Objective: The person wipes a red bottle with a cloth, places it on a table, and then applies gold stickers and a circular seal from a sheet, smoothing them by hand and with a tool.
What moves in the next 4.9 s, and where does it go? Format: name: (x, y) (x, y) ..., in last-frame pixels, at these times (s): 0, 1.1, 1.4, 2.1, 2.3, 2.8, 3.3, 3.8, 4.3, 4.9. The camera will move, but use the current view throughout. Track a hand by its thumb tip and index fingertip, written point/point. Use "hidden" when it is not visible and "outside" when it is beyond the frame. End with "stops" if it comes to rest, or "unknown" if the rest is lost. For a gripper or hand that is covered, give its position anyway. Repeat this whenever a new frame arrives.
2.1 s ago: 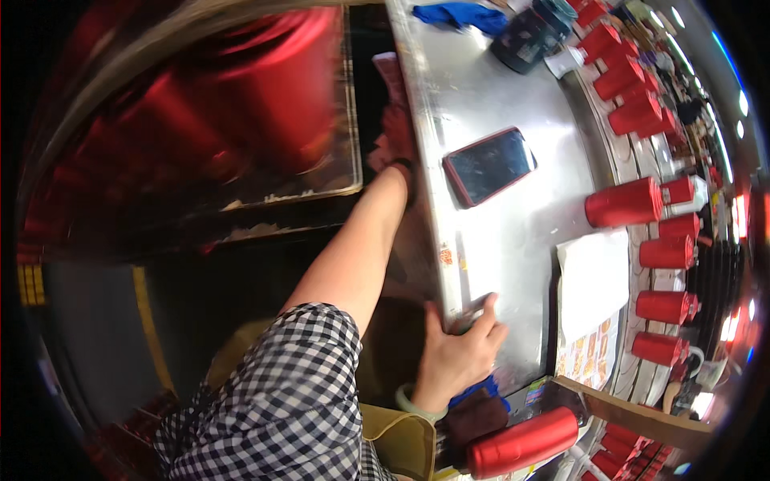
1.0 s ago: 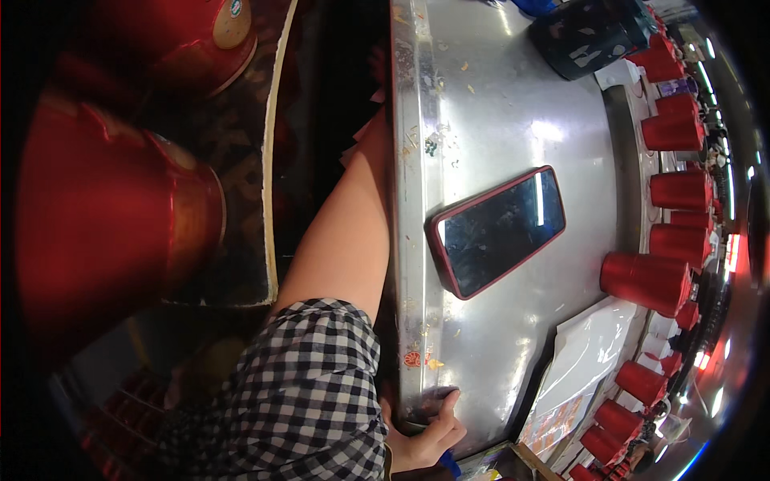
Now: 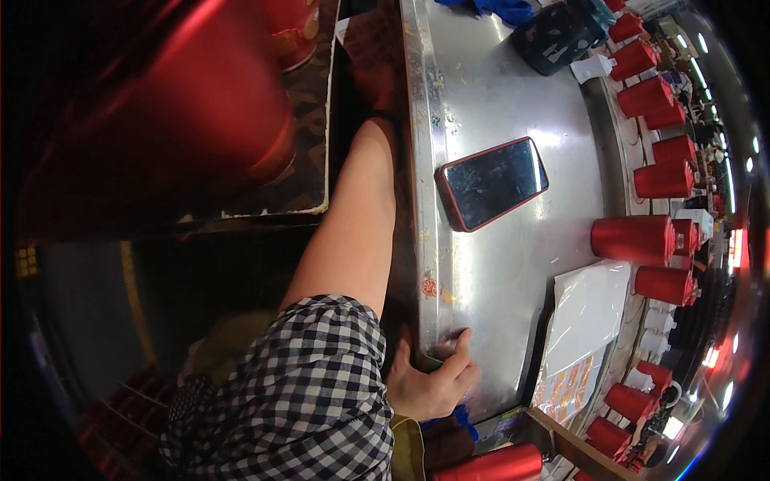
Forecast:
large sheet of gold character decals: hidden hidden hidden (416, 125) (426, 190) (428, 231) (413, 235) (409, 249) (401, 271) (332, 328)
narrow sheet of gold decals: hidden hidden hidden hidden hidden hidden hidden hidden (449, 217) (411, 374)
dark squeegee card: (443, 349) (433, 394) (457, 365) (485, 304) (482, 304) (483, 341) hidden hidden hidden (406, 377)
left hand: (383, 52)/(371, 55) (392, 79)/(369, 82) (400, 91)/(381, 96) (424, 161)/(406, 162) (423, 190)/(409, 186) (418, 221)/(411, 211) (411, 239)/(415, 229) (402, 258)/(412, 250) (394, 281)/(399, 264) (327, 315)/(343, 299)
right hand: (405, 335)/(467, 331) (396, 378)/(460, 372) (423, 343)/(477, 343) (462, 300)/(500, 295) (461, 302)/(498, 298) (472, 319)/(483, 315) (395, 295)/(413, 297) (418, 304)/(446, 287) (445, 262)/(463, 257) (384, 376)/(432, 350)

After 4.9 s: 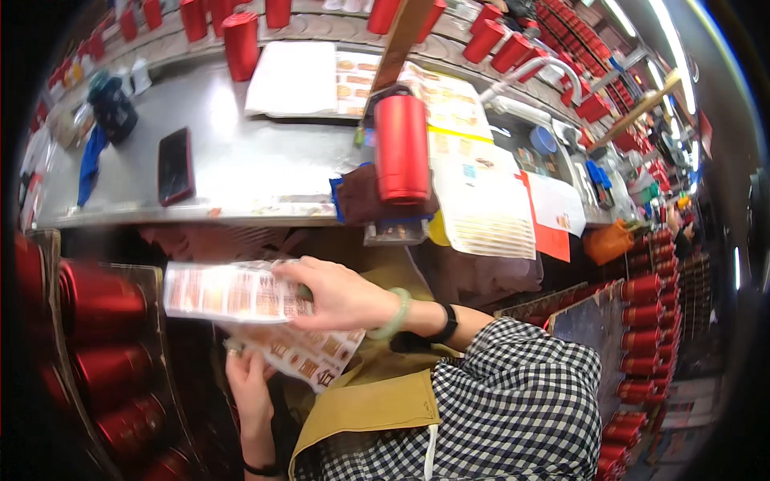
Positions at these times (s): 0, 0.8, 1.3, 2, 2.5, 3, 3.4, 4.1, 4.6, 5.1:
large sheet of gold character decals: (301, 349) (354, 193) (493, 210) (512, 150) (507, 151) (510, 155) (516, 161) stops
narrow sheet of gold decals: (235, 292) (519, 143) (553, 147) hidden hidden hidden hidden hidden hidden hidden
dark squeegee card: (304, 292) (475, 237) (551, 209) hidden hidden hidden hidden hidden hidden hidden
left hand: (257, 350)/(249, 332) (292, 283)/(277, 245) (425, 215)/(422, 183) (376, 206)/(359, 156) (336, 213)/(314, 168) (437, 174)/(423, 103) (635, 347)/(645, 262) (352, 174)/(337, 104) (365, 186)/(337, 143) (344, 167)/(316, 125)
right hand: (295, 313)/(283, 263) (520, 151)/(523, 137) (540, 206)/(517, 195) (530, 167)/(541, 162) (516, 161)/(516, 164) (526, 159)/(521, 157) (563, 207)/(567, 216) (571, 242)/(569, 250) (492, 159)/(493, 156) (488, 135)/(490, 138)

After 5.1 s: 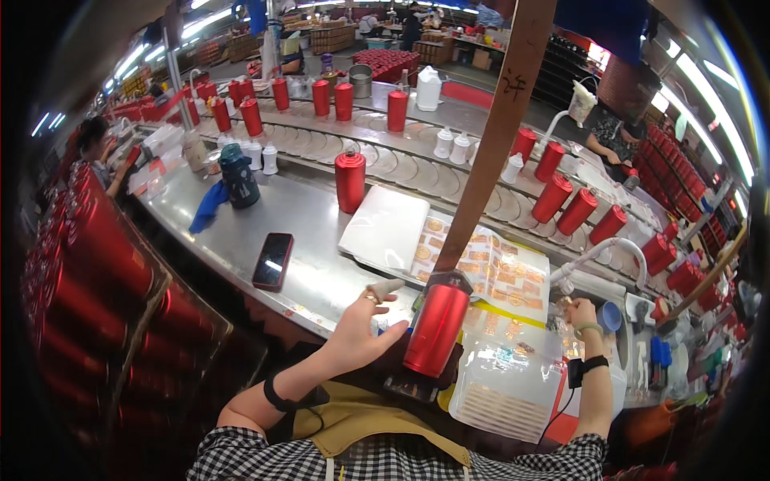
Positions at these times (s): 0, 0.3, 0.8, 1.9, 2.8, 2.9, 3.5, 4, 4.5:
dark squeegee card: hidden hidden (501, 339) (525, 339) (508, 337) (508, 335) (480, 312) stops
gold character decal: hidden (493, 316) (456, 336) (491, 329) (474, 326) (472, 325) (446, 318) stops
left hand: (404, 325)/(398, 284) (466, 334)/(463, 287) (449, 330)/(456, 303) (436, 345)/(426, 302) (440, 347)/(425, 289) (439, 347)/(425, 289) (447, 336)/(434, 291) stops
right hand: (567, 309)/(567, 312) (514, 317)/(505, 302) (473, 335)/(477, 326) (505, 326)/(507, 321) (487, 324)/(487, 317) (484, 324)/(484, 316) (455, 306)/(457, 300) stops

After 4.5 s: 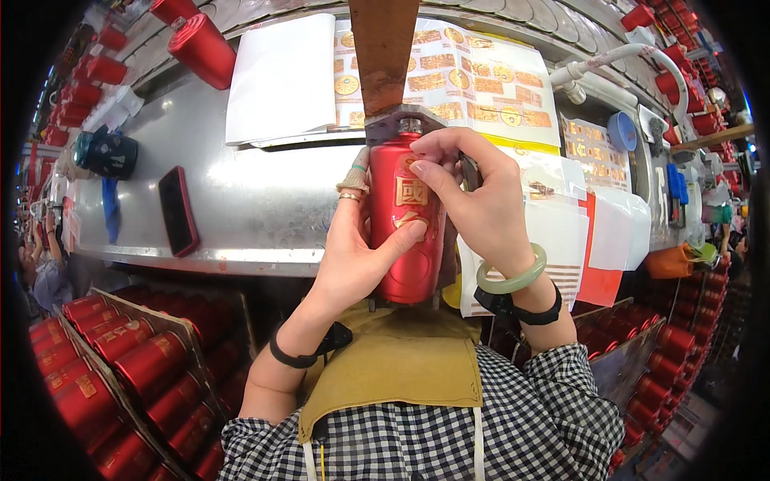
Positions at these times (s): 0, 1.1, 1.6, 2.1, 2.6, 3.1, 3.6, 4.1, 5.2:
dark squeegee card: (470, 173) (472, 173) (471, 173) (471, 173) (474, 187) (473, 184) (480, 154) (438, 159) (459, 215)
left hand: (424, 225)/(386, 158) (420, 220)/(378, 154) (421, 221)/(378, 155) (420, 219)/(378, 155) (399, 181)/(381, 137) (403, 170)/(388, 137) (356, 154)/(368, 136) (370, 178)/(372, 147) (400, 209)/(378, 156)
right hand: (420, 170)/(419, 153) (423, 169)/(421, 149) (423, 168)/(421, 148) (421, 169)/(420, 148) (431, 175)/(438, 145) (425, 174)/(431, 145) (468, 151)/(469, 121) (461, 143)/(449, 123) (421, 208)/(441, 203)

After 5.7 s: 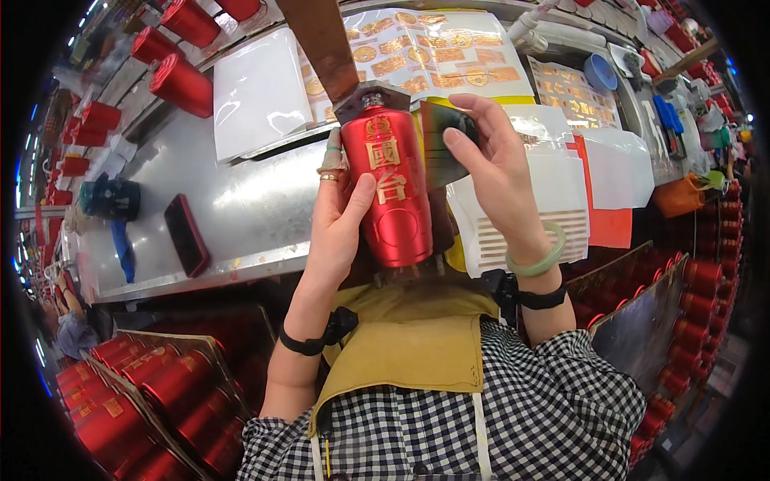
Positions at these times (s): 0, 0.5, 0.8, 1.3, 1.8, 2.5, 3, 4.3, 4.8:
dark squeegee card: (446, 142) (447, 135) (371, 100) (430, 55) (412, 115) (391, 185) (366, 100) hidden hidden
left hand: (369, 173)/(352, 134) (363, 170)/(345, 131) (323, 168)/(334, 137) (373, 148)/(385, 109) (394, 294)/(400, 219) (399, 249)/(346, 190) (400, 251)/(327, 190) (385, 289)/(379, 194) (319, 257)/(306, 168)
right hand: (445, 134)/(443, 108) (446, 130)/(451, 103) (397, 93)/(378, 81) (430, 53)/(416, 23) (399, 130)/(374, 120) (417, 175)/(403, 168) (386, 113)/(363, 111) (555, 69)/(557, 82) (539, 71)/(533, 72)

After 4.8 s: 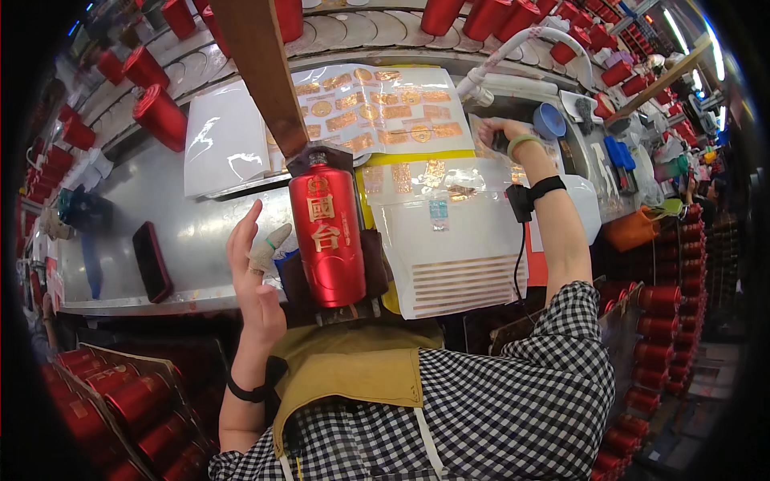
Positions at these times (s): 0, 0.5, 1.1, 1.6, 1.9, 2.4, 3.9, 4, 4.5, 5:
clear decal with round gold seal: hidden (422, 112) (422, 112) (422, 112) (422, 112) (418, 111) (443, 65) (470, 72) (485, 142) (525, 113)
left hand: (268, 290)/(262, 212) (263, 289)/(282, 217) (286, 304)/(279, 232) (289, 309)/(279, 236) (267, 298)/(265, 231) (258, 283)/(261, 219) (252, 274)/(254, 212) (249, 274)/(251, 213) (247, 262)/(251, 207) (243, 263)/(245, 207)
right hand: (489, 123)/(483, 124) (478, 174)/(477, 176) (457, 248)/(471, 244) (466, 138)/(448, 124) (466, 136)/(447, 129) (432, 125)/(415, 113) (469, 55)/(469, 55) (495, 64)/(494, 63) (492, 160)/(493, 154) (538, 108)/(539, 103)

